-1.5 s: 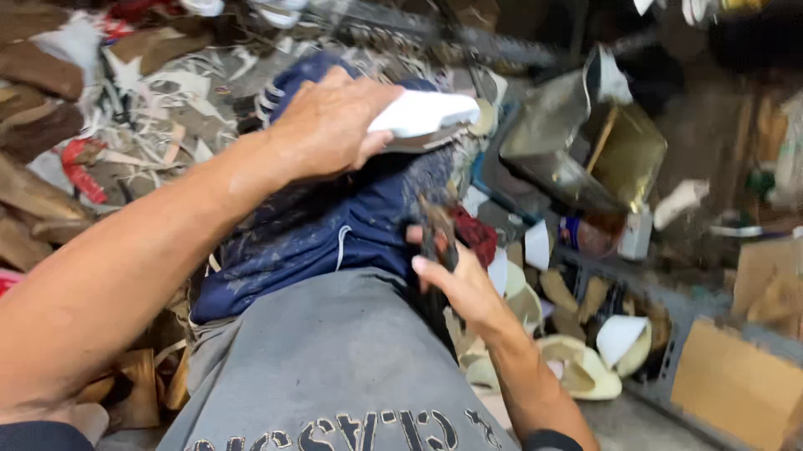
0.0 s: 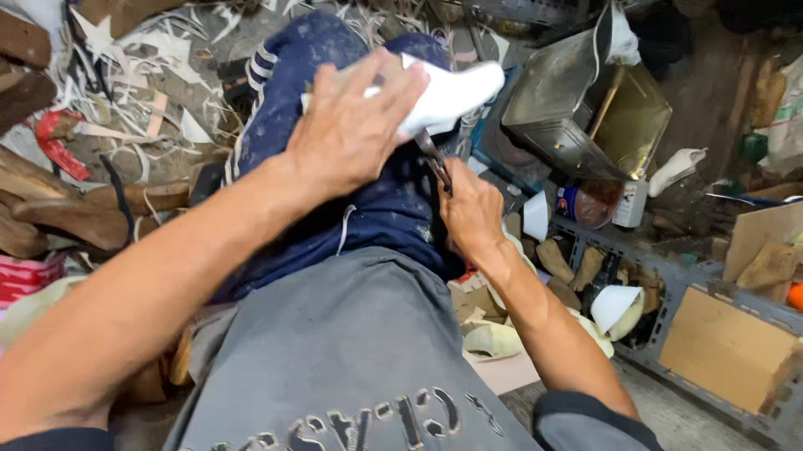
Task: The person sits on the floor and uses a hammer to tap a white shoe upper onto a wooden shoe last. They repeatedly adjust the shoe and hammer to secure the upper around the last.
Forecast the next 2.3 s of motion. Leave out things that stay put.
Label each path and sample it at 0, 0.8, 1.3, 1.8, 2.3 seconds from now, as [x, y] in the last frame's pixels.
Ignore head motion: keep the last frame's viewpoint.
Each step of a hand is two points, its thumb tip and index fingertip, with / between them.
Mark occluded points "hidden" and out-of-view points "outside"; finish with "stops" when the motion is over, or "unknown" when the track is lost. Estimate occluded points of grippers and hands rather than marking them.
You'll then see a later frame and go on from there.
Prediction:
white shoe upper on wooden last: [424, 95] [425, 76] stops
metal lasting pliers with hammer head: [438, 167] [448, 151] [464, 158] [458, 154] [466, 142]
left hand: [410, 129]/[423, 73] [408, 105]/[432, 45] [410, 104]/[415, 69] [414, 118]/[421, 76] [404, 112]/[424, 63]
right hand: [439, 176]/[448, 175] [443, 170]/[430, 174] [463, 169]/[459, 181] [452, 172]/[446, 177] [463, 164]/[466, 165]

